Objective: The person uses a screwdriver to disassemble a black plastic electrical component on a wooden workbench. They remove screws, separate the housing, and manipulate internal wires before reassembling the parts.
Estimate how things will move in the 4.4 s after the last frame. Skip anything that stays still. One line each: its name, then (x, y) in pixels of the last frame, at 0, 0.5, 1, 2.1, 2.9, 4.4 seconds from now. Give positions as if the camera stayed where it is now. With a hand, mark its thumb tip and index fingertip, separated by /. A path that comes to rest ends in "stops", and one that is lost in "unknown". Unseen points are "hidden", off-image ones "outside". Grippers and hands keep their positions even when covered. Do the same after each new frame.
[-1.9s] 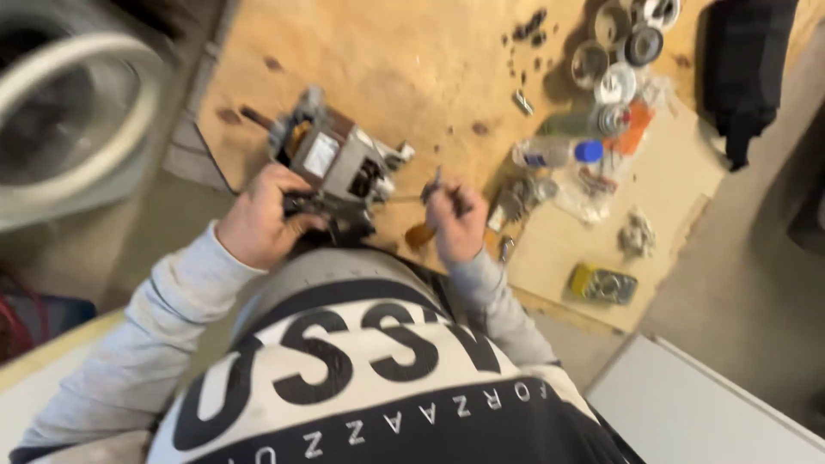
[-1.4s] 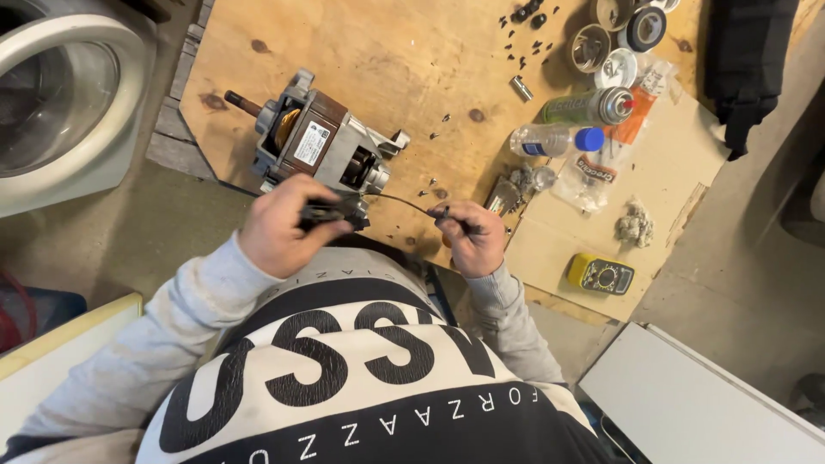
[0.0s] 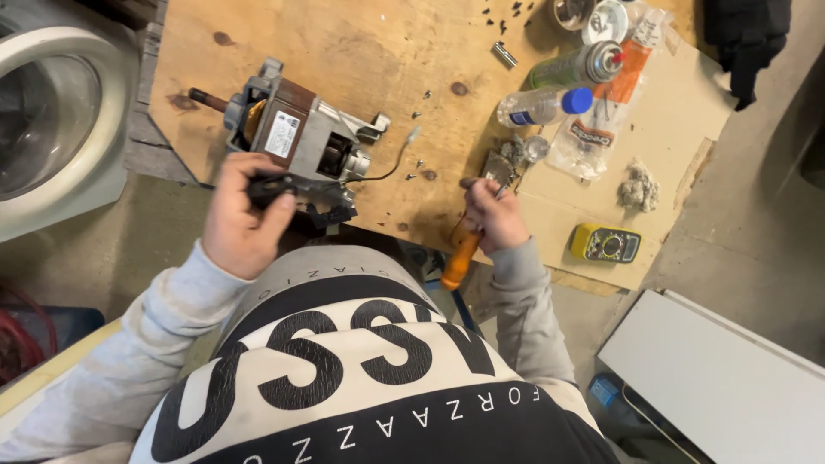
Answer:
orange-handled screwdriver: (474, 236) (455, 227) (441, 230) (474, 177) (384, 236) (334, 301)
black plastic carbon brush holder: (272, 188) (262, 185) (398, 226) (456, 134) (444, 134) (444, 134)
black plastic carbon brush holder: (331, 211) (331, 211) (331, 211) (333, 216) (264, 246) (271, 251)
left hand: (287, 196)/(273, 170) (276, 192)/(265, 168) (399, 250)/(410, 204) (319, 219)/(318, 209) (283, 245)/(263, 226) (300, 271)/(286, 249)
right hand: (475, 186)/(465, 184) (445, 219)/(448, 193) (412, 240)/(414, 220) (459, 150)/(465, 146) (375, 253)/(355, 222) (319, 294)/(304, 271)

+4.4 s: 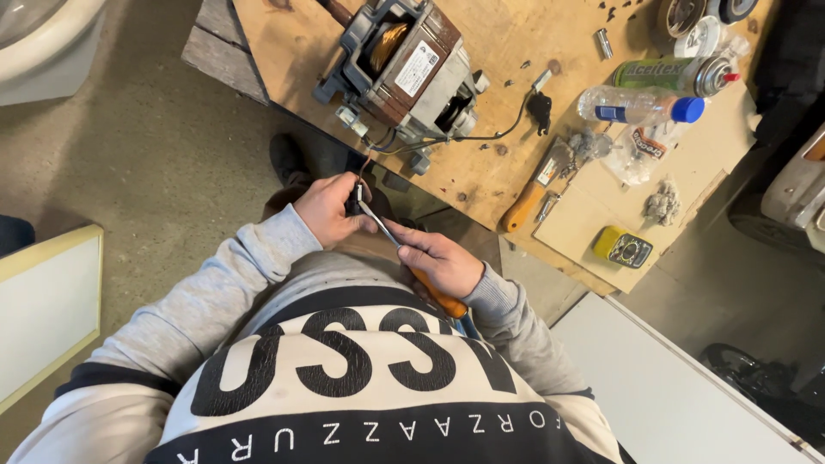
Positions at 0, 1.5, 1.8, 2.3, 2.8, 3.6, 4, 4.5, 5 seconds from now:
orange-handled screwdriver: (412, 262) (405, 214) (394, 204) (399, 220) (395, 218) (400, 207) (391, 195) (394, 187) (358, 175)
black plastic carbon brush holder: (356, 197) (331, 187) (320, 185) (331, 193) (335, 201) (334, 183) (327, 175) stops
left hand: (377, 223)/(362, 197) (361, 211)/(345, 183) (327, 169)/(340, 173) (317, 154)/(337, 184) (328, 166)/(343, 182) (351, 189)/(351, 190) (361, 201)/(341, 181) (369, 189)/(335, 176) (352, 186)/(332, 170)
right hand: (401, 252)/(381, 225) (408, 223)/(398, 211) (398, 212)/(386, 193) (404, 224)/(384, 211) (400, 231)/(383, 202) (410, 223)/(393, 195) (401, 206)/(393, 186) (409, 201)/(399, 179) (343, 189)/(342, 165)

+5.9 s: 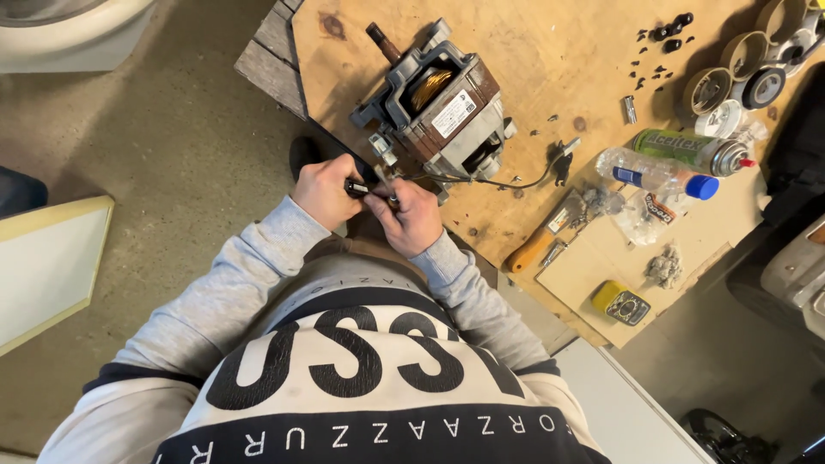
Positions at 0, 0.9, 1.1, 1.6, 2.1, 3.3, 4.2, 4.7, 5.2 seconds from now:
electric motor with white label: (445, 111) (445, 111) (445, 111) (445, 111) (474, 134) (648, 193) stops
orange-handled screwdriver: (391, 197) (408, 217) (416, 223) (458, 248) (469, 224) (539, 236) (544, 263) stops
black plastic carbon brush holder: (561, 165) (561, 165) (561, 165) (561, 165) (561, 165) (561, 165) (565, 165) (556, 220) (562, 248)
black plastic carbon brush holder: (356, 188) (354, 207) (372, 214) (376, 227) (379, 162) (470, 191) (500, 201) (509, 211) (517, 226)
left hand: (368, 195)/(355, 179) (378, 225)/(362, 202) (391, 228)/(391, 201) (389, 233)/(389, 219) (409, 164)/(400, 135) (473, 205)/(483, 176) (500, 214)/(503, 186) (501, 221)/(507, 197) (518, 243)/(523, 215)
right hand: (369, 200)/(380, 194) (388, 214)/(388, 202) (392, 218)/(394, 206) (434, 237)/(437, 226) (448, 204)/(448, 207) (524, 215)/(586, 204) (561, 175)/(581, 174) (551, 233)/(564, 218) (554, 260)/(554, 236)

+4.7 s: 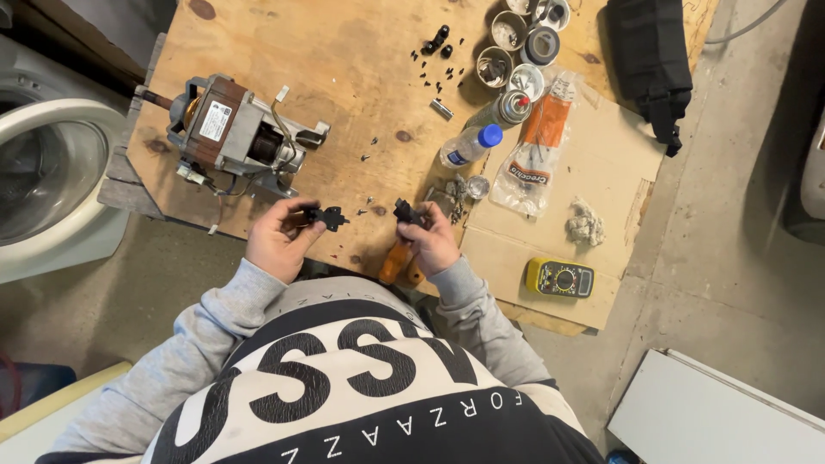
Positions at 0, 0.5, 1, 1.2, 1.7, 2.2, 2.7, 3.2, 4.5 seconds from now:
black plastic carbon brush holder: (409, 214) (421, 236) (457, 243) (454, 238) (386, 199) (385, 238) (366, 297) (344, 323) outside
black plastic carbon brush holder: (324, 217) (345, 228) (394, 236) (392, 244) (316, 236) (311, 241) (287, 276) (300, 267) outside
left hand: (320, 228)/(315, 206) (353, 242)/(347, 217) (395, 244)/(393, 220) (392, 254)/(393, 233) (315, 267)/(308, 214) (303, 263)/(320, 224) (280, 292)/(311, 257) (302, 284)/(317, 268) outside
right hand: (404, 226)/(415, 210) (411, 248)/(409, 228) (461, 253)/(454, 240) (445, 244)/(434, 233) (370, 210)/(378, 187) (350, 248)/(377, 228) (341, 292)/(367, 282) (327, 323)/(353, 304) outside

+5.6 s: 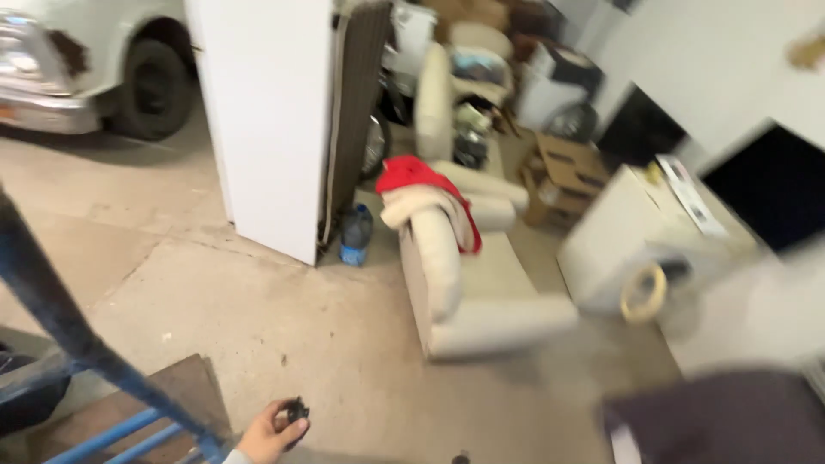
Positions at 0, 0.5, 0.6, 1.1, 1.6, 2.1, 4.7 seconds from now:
black plastic carbon brush holder: hidden hidden hidden (272, 198) (177, 123) (87, 92) hidden
black plastic carbon brush holder: (294, 414) (244, 325) (236, 310) (199, 244) (132, 189) (37, 129) hidden

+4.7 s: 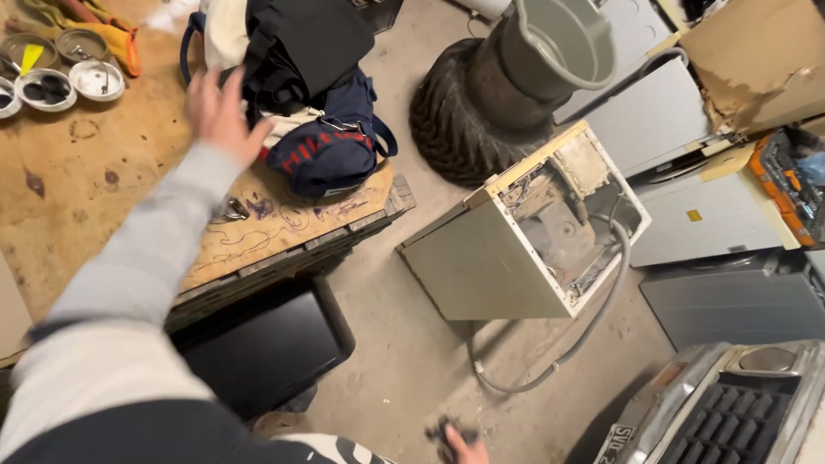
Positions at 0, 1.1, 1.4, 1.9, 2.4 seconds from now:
black plastic carbon brush holder: hidden (318, 212) (321, 213) (300, 218) (291, 214)
left hand: (270, 126)/(237, 73) (167, 273)/(111, 253) (168, 271)/(112, 253) (168, 273)/(116, 253) (164, 277)/(117, 263)

